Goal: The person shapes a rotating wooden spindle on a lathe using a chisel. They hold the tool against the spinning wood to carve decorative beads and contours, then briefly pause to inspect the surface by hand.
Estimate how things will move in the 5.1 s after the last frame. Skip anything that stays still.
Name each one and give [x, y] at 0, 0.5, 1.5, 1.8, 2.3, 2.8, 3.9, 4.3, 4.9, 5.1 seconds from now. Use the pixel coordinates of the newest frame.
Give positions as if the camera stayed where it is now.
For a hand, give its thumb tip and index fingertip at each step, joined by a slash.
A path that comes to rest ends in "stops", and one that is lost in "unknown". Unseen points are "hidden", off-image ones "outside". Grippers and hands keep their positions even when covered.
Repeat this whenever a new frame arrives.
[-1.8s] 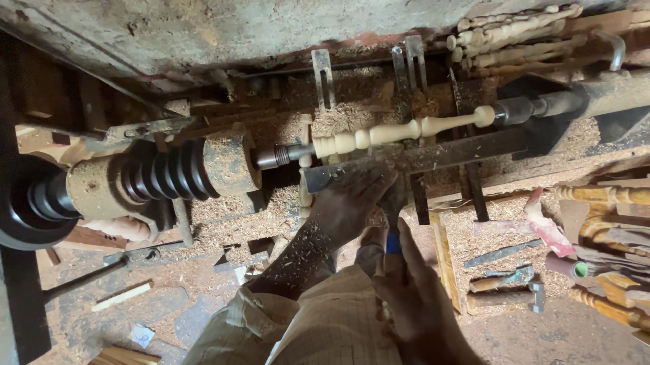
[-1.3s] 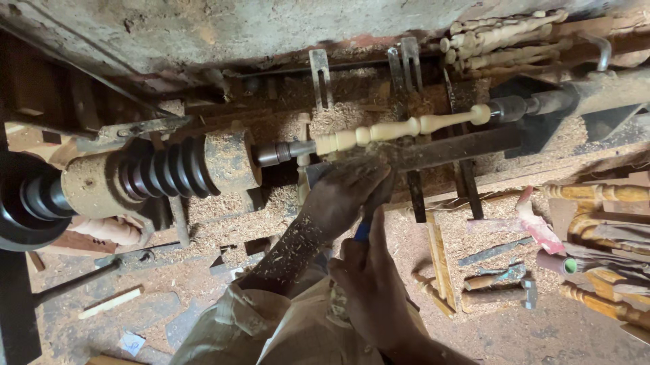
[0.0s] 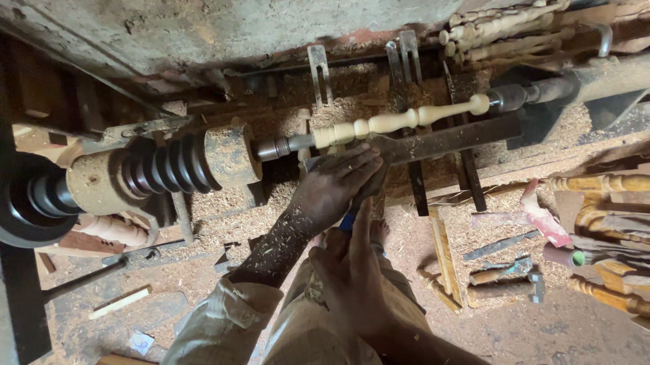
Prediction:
wide chisel with blue band on wooden handle: [349, 218] [361, 214] [360, 218] [392, 220] [419, 217] [430, 215] [433, 215] [437, 214] [428, 218] [425, 221]
left hand: [366, 184]/[380, 162] [360, 175]/[386, 157] [360, 178]/[383, 159] [370, 178]/[390, 158] [378, 175]/[395, 158] [374, 180]/[397, 156] [381, 183]/[401, 154] [383, 184]/[403, 155] [382, 173]/[404, 157] [381, 177]/[402, 161]
right hand: [317, 254]/[367, 202] [325, 251]/[374, 200] [325, 252]/[373, 195] [376, 262]/[399, 197] [426, 266]/[420, 194] [442, 261]/[428, 184] [448, 260]/[430, 192] [449, 258]/[435, 188] [436, 267]/[426, 199] [433, 270]/[425, 204]

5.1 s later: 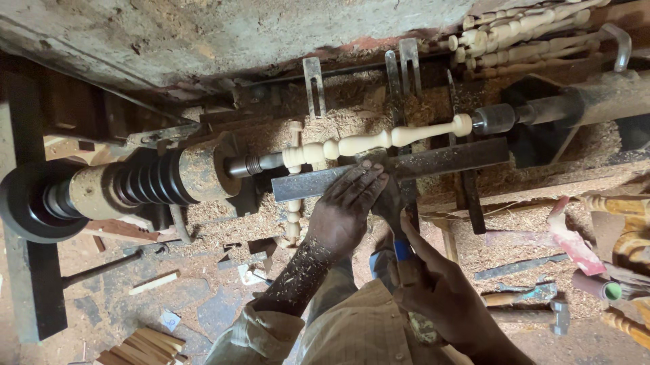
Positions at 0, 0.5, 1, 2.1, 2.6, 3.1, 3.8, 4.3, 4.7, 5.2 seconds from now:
wide chisel with blue band on wooden handle: [401, 244] [455, 238] [445, 242] [447, 244] [442, 240] [445, 237] [460, 230] [470, 229] [474, 226] [472, 220]
left hand: [362, 194]/[383, 180] [416, 187]/[432, 170] [409, 197]/[426, 171] [398, 201]/[423, 171] [402, 188]/[416, 174] [394, 188]/[421, 167] [420, 175]/[442, 162] [421, 173]/[454, 163] [424, 168]/[452, 162] [425, 182]/[452, 157]
right hand: [400, 297]/[405, 226] [470, 288]/[466, 239] [451, 297]/[456, 244] [455, 283]/[452, 244] [448, 295]/[451, 240] [451, 294]/[445, 249] [474, 286]/[472, 229] [474, 276]/[477, 226] [478, 259]/[477, 216] [474, 261]/[475, 216]

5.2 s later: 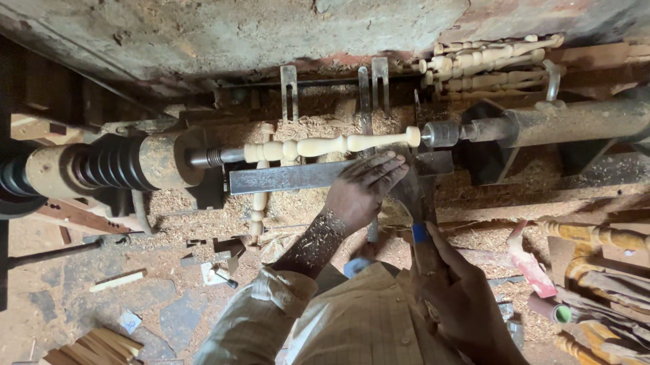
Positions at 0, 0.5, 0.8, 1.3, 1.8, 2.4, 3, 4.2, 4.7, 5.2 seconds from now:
wide chisel with blue band on wooden handle: [419, 229] [412, 229] [410, 230] [399, 231] [376, 236] [381, 251] [386, 237] [416, 209] [394, 224] [386, 231]
left hand: [383, 191]/[406, 169] [373, 186]/[395, 168] [368, 192]/[391, 168] [355, 186]/[381, 172] [350, 189]/[374, 172] [353, 207]/[362, 189] [342, 194]/[354, 181] [353, 187]/[360, 170] [341, 189]/[357, 176] [343, 193]/[355, 179]
right hand: [415, 267]/[422, 225] [406, 288]/[411, 237] [415, 280]/[420, 229] [397, 279]/[406, 223] [364, 284]/[381, 228] [387, 289]/[402, 256] [401, 284]/[398, 233] [446, 244]/[426, 204] [414, 263]/[401, 215] [395, 270]/[390, 223]

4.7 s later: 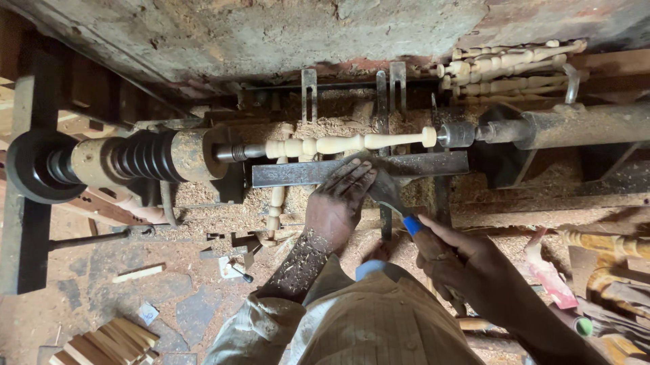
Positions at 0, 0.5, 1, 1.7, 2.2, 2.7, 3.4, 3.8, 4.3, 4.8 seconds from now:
wide chisel with blue band on wooden handle: [409, 222] [401, 228] [417, 260] [389, 182] [382, 181] [382, 181] [382, 181] [382, 181] [380, 182] [401, 274]
left hand: [358, 188]/[374, 176] [359, 191]/[372, 178] [357, 193]/[355, 160] [357, 150]/[347, 146] [372, 134]/[338, 153] [361, 123]/[326, 136] [342, 134]/[308, 150] [326, 127]/[313, 154] [318, 146]/[318, 146] [296, 140]/[295, 127]
right hand: [428, 260]/[416, 214] [409, 265]/[405, 222] [440, 302]/[431, 268] [380, 189]/[392, 159] [410, 257]/[420, 240] [369, 219]/[374, 221] [383, 253]/[383, 248] [375, 230]/[377, 223] [367, 180]/[379, 161] [392, 288]/[397, 292]

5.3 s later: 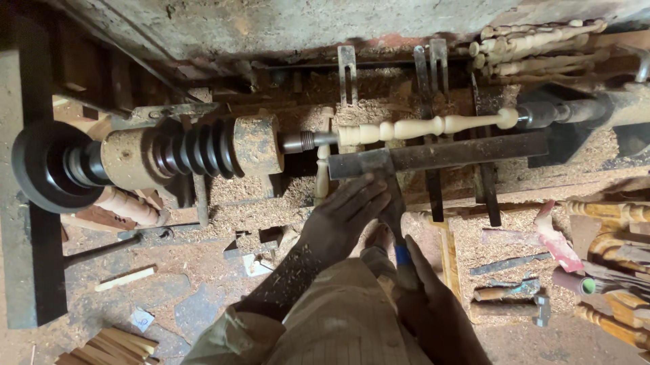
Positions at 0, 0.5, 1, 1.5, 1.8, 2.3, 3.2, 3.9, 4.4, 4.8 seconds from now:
wide chisel with blue band on wooden handle: [402, 251] [386, 237] [387, 237] [404, 237] [420, 232] [450, 214] [376, 239] [414, 236] [464, 211] [445, 223]
left hand: [372, 216]/[384, 197] [367, 195]/[377, 183] [367, 191]/[378, 181] [370, 194]/[381, 181] [376, 196]/[387, 180] [397, 195]/[401, 173] [362, 193]/[374, 178] [385, 195]/[393, 177] [419, 199]/[409, 166] [383, 190]/[398, 171]
right hand: [399, 287]/[408, 242] [381, 294]/[395, 234] [382, 293]/[392, 227] [409, 293]/[409, 227] [433, 286]/[423, 221] [476, 252]/[444, 199] [370, 302]/[384, 234] [428, 295]/[421, 229] [496, 252]/[456, 194] [473, 270]/[444, 211]

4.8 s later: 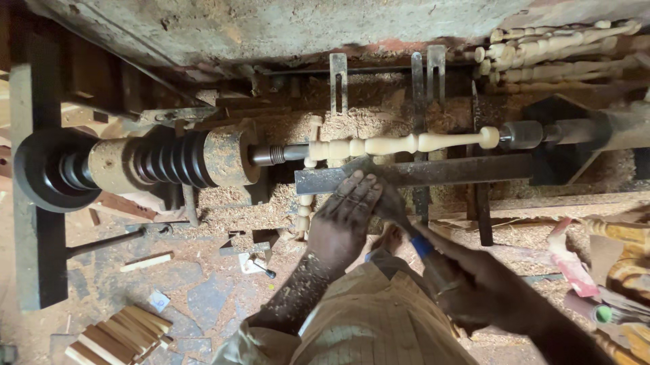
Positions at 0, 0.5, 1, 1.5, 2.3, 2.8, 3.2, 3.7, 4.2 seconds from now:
wide chisel with blue band on wooden handle: [419, 242] [392, 258] [369, 251] [348, 246] [389, 251] [355, 246] [342, 243] [391, 251] [403, 248]
left hand: [362, 203]/[377, 185] [375, 211]/[386, 193] [358, 198]/[376, 184] [362, 206]/[376, 183] [377, 208]/[393, 185] [368, 218]/[384, 184] [363, 207]/[377, 182] [382, 206]/[392, 184] [378, 194]/[391, 177]
right hand: [443, 294]/[422, 229] [386, 302]/[403, 255] [350, 301]/[384, 241] [310, 290]/[366, 229] [369, 308]/[401, 238] [315, 287]/[372, 229] [302, 281]/[355, 227] [378, 306]/[402, 235] [406, 314]/[408, 226]

